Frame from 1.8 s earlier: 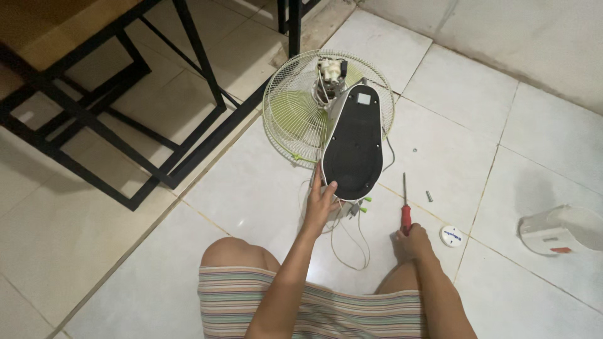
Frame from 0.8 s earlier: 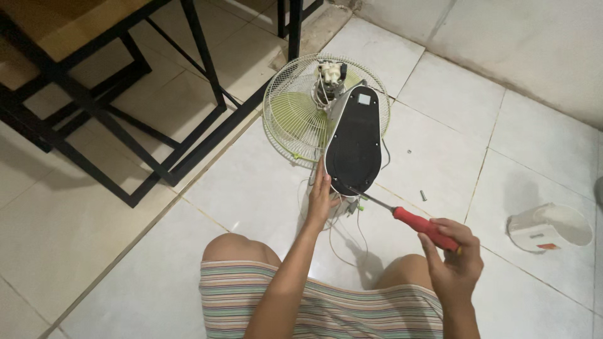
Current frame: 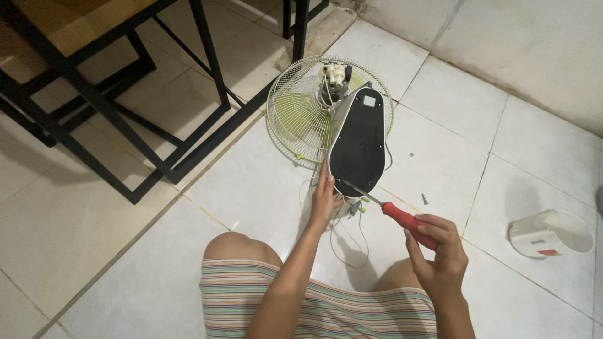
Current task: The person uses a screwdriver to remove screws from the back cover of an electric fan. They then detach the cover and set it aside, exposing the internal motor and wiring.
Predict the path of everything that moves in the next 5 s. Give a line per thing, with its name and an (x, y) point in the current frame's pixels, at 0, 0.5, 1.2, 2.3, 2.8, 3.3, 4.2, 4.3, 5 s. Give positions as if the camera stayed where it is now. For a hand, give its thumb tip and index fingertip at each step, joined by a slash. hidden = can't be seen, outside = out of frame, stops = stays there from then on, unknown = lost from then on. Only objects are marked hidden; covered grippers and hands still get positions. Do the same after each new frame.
red-handled screwdriver: (391, 210) (389, 211) (386, 209) (380, 196) (382, 193) (378, 202) (383, 198) stops
left hand: (331, 175)/(326, 158) (330, 175)/(325, 158) (331, 176)/(326, 158) (329, 178)/(324, 163) (327, 179)/(321, 164) (331, 188)/(321, 163) (337, 191)/(317, 165) stops
right hand: (406, 230)/(423, 223) (404, 231)/(421, 224) (399, 230)/(409, 220) (423, 191)/(419, 183) (421, 189)/(424, 196) (416, 200)/(417, 187) (422, 207)/(432, 192) (421, 209)/(432, 197) (427, 217)/(419, 188)

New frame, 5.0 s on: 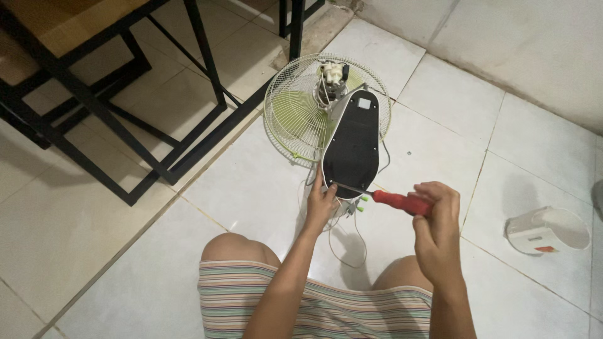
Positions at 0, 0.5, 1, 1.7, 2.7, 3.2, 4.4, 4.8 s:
red-handled screwdriver: (382, 197) (380, 197) (380, 203) (374, 205) (370, 207) (369, 203) (369, 198) (373, 200)
right hand: (425, 217)/(418, 188) (422, 216)/(419, 191) (416, 209)/(413, 205) (398, 219)/(411, 199) (400, 212)/(403, 211) (397, 212)/(406, 200) (390, 218)/(396, 200) (395, 207)/(410, 199)

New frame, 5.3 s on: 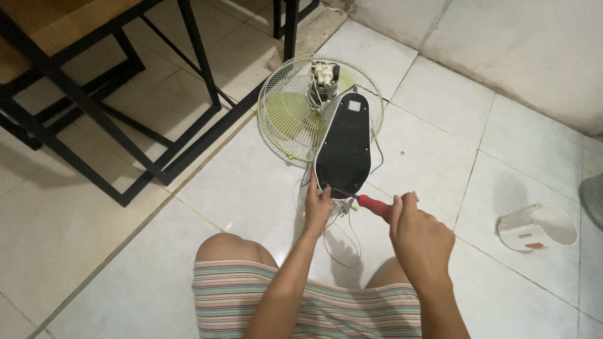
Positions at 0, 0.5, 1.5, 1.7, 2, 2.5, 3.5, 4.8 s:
red-handled screwdriver: (367, 202) (361, 199) (367, 204) (366, 199) (364, 199) (367, 196) (351, 205) (351, 205)
right hand: (395, 200)/(404, 208) (376, 214)/(385, 202) (391, 210)/(402, 202) (387, 217)/(398, 192) (382, 213)/(390, 195) (385, 214)/(389, 189) (357, 226)/(363, 211) (354, 217)/(356, 208)

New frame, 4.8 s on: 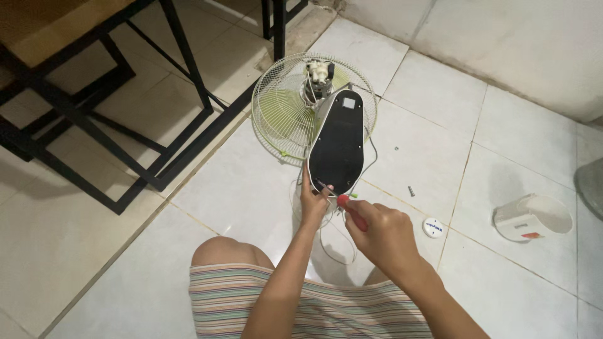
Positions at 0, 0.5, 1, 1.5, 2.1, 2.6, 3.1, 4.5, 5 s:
electric fan with green blades and white stand: (319, 120) (320, 118) (317, 116) (320, 115) (320, 114) (324, 114) (319, 110) (323, 123) (312, 136)
red-handled screwdriver: (344, 202) (343, 200) (404, 179) (397, 196) (388, 201) (382, 200) stops
left hand: (332, 187)/(308, 160) (328, 187)/(305, 160) (322, 178)/(303, 162) (322, 179)/(304, 161) (323, 182)/(310, 166) (355, 183)/(341, 173) (353, 189)/(334, 169) (303, 152)/(278, 168) (306, 176)/(299, 188)
right hand: (348, 213)/(349, 205) (345, 210)/(348, 201) (414, 200)/(420, 184) (395, 213)/(398, 201) (376, 221)/(383, 208) (360, 171)/(388, 149) (345, 155)/(381, 119) (410, 191)/(414, 188) (391, 145)/(396, 141)

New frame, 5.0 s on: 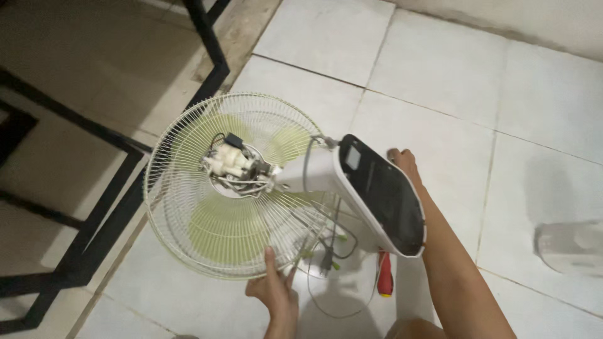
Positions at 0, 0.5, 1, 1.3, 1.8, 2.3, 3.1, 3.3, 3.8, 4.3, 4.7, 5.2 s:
electric fan with green blades and white stand: (271, 181) (271, 194) (264, 199) (279, 199) (280, 207) (280, 207) (280, 207) (280, 207) (277, 219) (270, 204) stops
metal bolt: (413, 248) (404, 280) (388, 335) outside outside hidden hidden hidden hidden outside stops
small metal nut: hidden hidden hidden hidden (324, 316) (311, 328) outside outside outside stops
left hand: (269, 250)/(265, 260) (285, 265)/(280, 274) (300, 274)/(278, 305) (319, 302)/(302, 285) outside/(314, 334) outside/(304, 338) (318, 318)/(321, 315) (319, 310)/(319, 303) (321, 325)/(300, 266) (276, 293)/(300, 250) (272, 307)/(296, 250) (272, 307)/(295, 253)
right hand: (386, 163)/(392, 156) (431, 180)/(435, 175) (372, 284)/(372, 272) (337, 302)/(336, 290) (320, 325)/(332, 306) (326, 332)/(326, 309) (354, 290)/(345, 278) (341, 295)/(339, 285) (347, 279)/(368, 264) (359, 203)/(341, 143) (347, 191)/(307, 136) (349, 194)/(305, 140)

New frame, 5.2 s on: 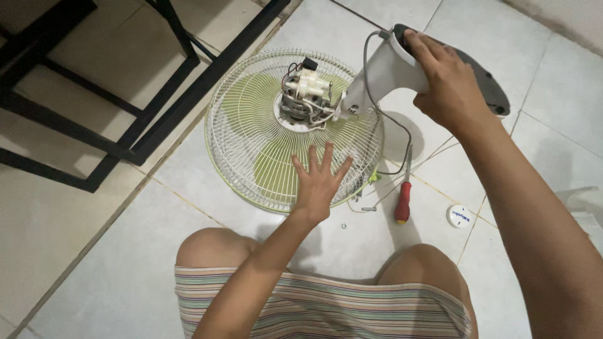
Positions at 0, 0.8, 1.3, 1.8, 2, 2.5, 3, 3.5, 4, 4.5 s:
left hand: (318, 201)/(350, 156) (319, 202)/(350, 155) (317, 200)/(350, 156) (315, 202)/(349, 157) (316, 202)/(349, 156) (316, 203)/(350, 156) (319, 203)/(351, 158) (341, 190)/(342, 152) (348, 118)/(358, 86) (344, 126)/(361, 95)
right hand: (423, 98)/(409, 34) (421, 105)/(410, 40) (421, 111)/(413, 48) (424, 79)/(385, 23) (419, 72)/(383, 25) (416, 75)/(385, 15) (418, 83)/(389, 22) (421, 104)/(399, 49) (418, 104)/(393, 53) (407, 114)/(388, 66)

